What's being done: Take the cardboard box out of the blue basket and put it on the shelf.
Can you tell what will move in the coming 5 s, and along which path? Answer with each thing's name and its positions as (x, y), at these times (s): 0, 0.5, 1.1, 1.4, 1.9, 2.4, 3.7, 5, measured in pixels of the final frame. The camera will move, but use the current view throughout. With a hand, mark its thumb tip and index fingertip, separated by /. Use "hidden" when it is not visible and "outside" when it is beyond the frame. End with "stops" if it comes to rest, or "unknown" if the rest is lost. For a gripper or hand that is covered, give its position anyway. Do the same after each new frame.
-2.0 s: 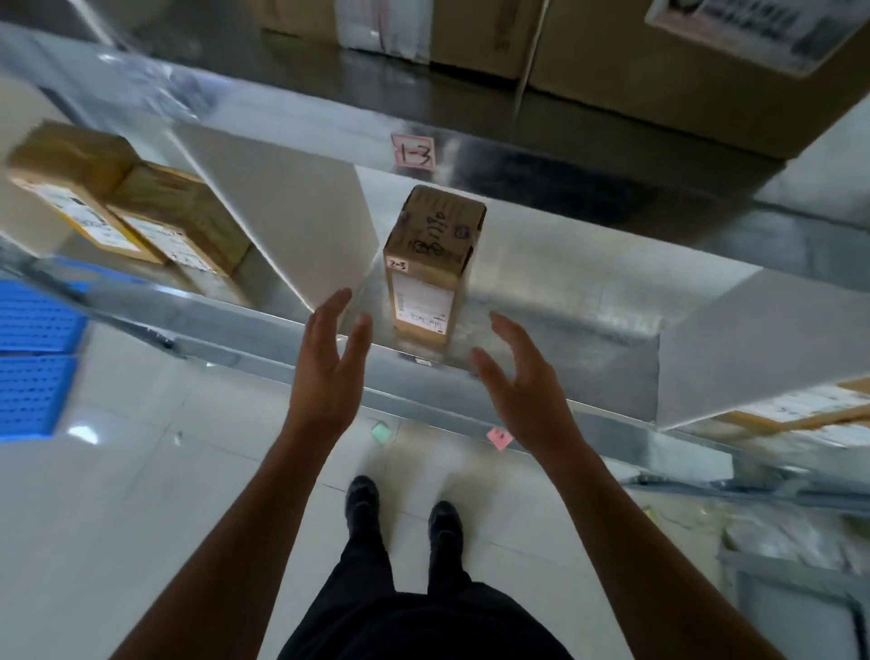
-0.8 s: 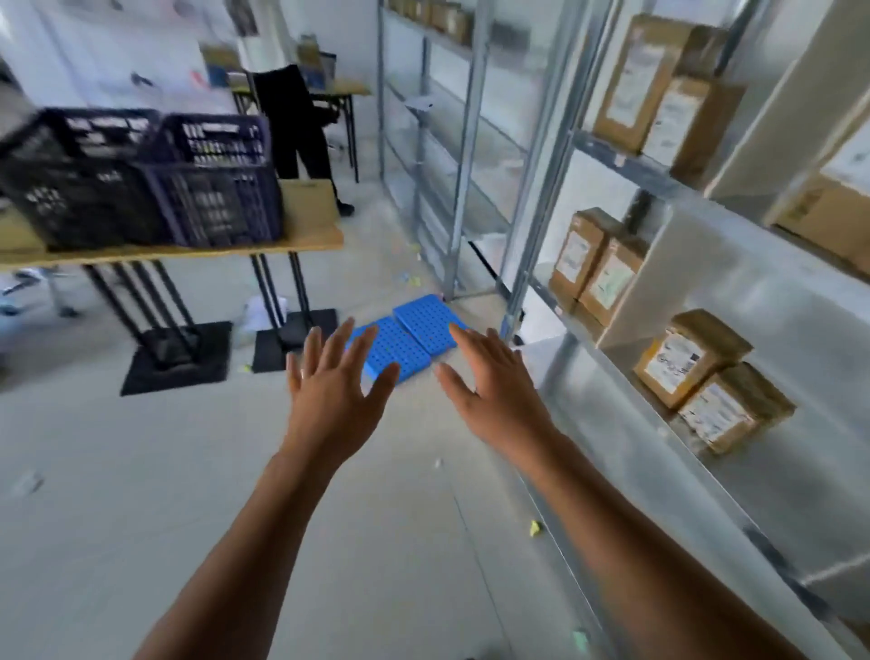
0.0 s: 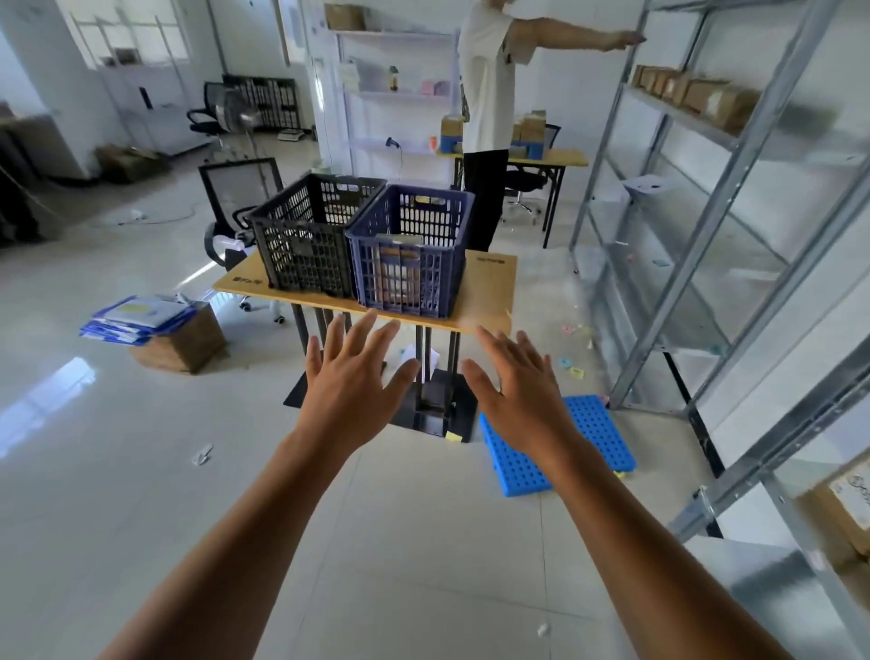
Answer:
wide cardboard box with white shipping label: (400, 272) (400, 272) (400, 272) (400, 272) (400, 272) (410, 267) (412, 221) (415, 232)
left hand: (412, 358)/(392, 318) (359, 306)/(349, 284) (350, 264)/(348, 255) (370, 237)/(367, 232) (394, 231)/(397, 225) (392, 252)/(406, 230) (390, 210)/(399, 176) (391, 197)/(391, 180)
right hand: (468, 360)/(479, 323) (397, 309)/(414, 290) (377, 262)/(392, 251) (400, 240)/(412, 231) (412, 224)/(422, 219) (412, 233)/(433, 229) (407, 220)/(434, 203) (410, 203)/(437, 199)

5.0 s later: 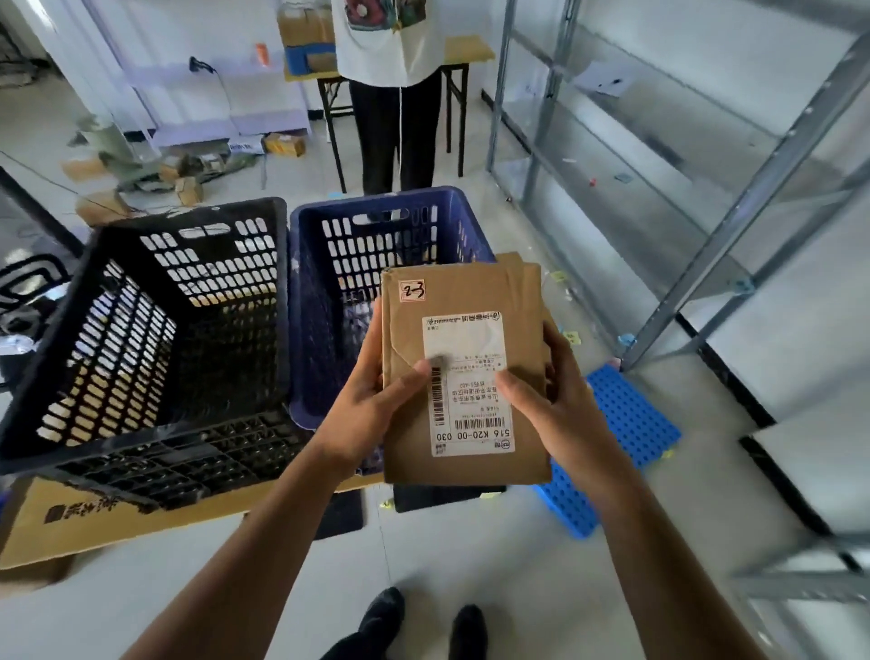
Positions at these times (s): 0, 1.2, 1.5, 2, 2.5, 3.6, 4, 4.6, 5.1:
wide cardboard box with white shipping label: (464, 374) outside hidden hidden hidden hidden hidden hidden hidden
left hand: (431, 366)/(388, 296) outside unknown

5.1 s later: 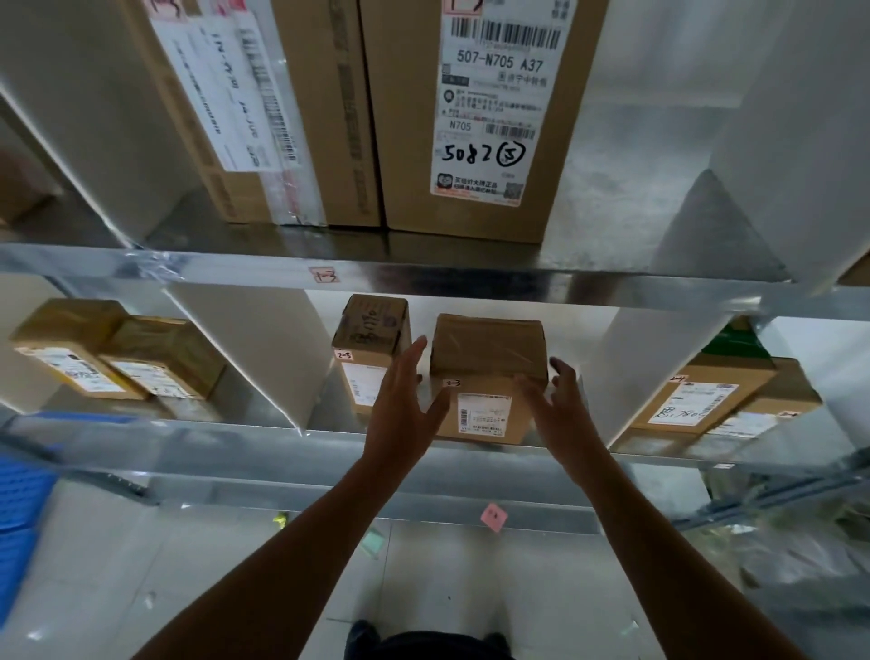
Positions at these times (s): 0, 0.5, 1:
wide cardboard box with white shipping label: (487, 380) (476, 379) (465, 369)
left hand: (458, 381)/(426, 345) (395, 340)/(386, 308) (406, 334)/(405, 308)
right hand: (515, 375)/(541, 360) (455, 377)/(477, 325) (441, 365)/(463, 327)

